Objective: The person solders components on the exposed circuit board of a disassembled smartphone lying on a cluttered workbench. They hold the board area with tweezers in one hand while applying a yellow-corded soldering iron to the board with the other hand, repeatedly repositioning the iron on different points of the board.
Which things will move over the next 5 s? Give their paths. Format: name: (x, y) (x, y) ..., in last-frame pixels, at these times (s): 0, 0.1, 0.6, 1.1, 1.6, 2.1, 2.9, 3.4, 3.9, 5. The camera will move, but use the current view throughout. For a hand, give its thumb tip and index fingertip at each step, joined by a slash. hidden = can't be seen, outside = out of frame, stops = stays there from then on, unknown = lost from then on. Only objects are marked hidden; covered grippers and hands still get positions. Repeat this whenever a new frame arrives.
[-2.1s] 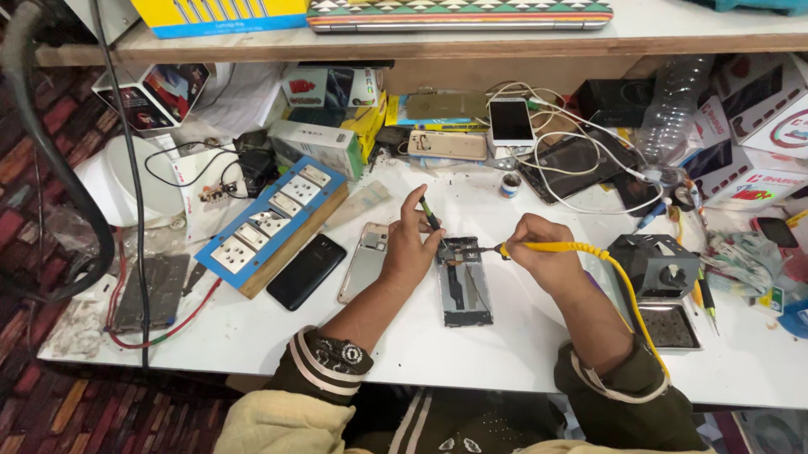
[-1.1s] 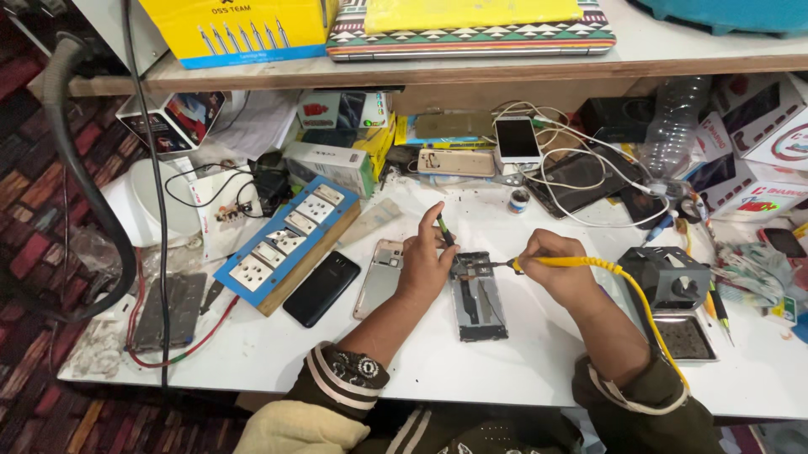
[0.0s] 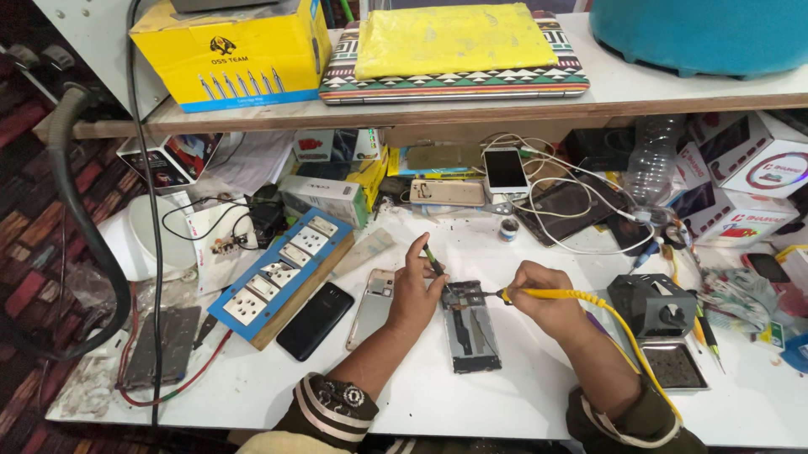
yellow soldering iron: (530, 294) (531, 294) (533, 288) (551, 270) (550, 287) (541, 295) (542, 301) stops
right hand: (510, 295)/(519, 295) (509, 295)/(519, 295) (512, 289)/(522, 288) (546, 264)/(547, 267) (537, 274)/(548, 286) (526, 282)/(539, 295) (527, 288)/(541, 300) stops

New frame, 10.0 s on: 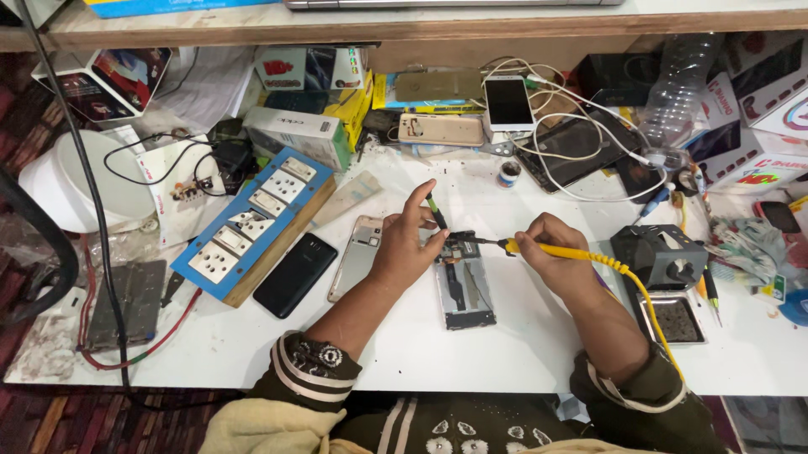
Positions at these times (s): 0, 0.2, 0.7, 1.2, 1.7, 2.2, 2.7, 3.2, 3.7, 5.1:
green and black tweezers: (438, 217) (438, 218) (439, 218) (425, 211) (429, 214) (429, 213) (427, 210) stops
left hand: (446, 236)/(433, 185) (446, 236)/(433, 183) (445, 234)/(432, 183) (430, 221)/(411, 175) (435, 225)/(421, 177) (434, 225)/(422, 180) (434, 224)/(416, 177) stops

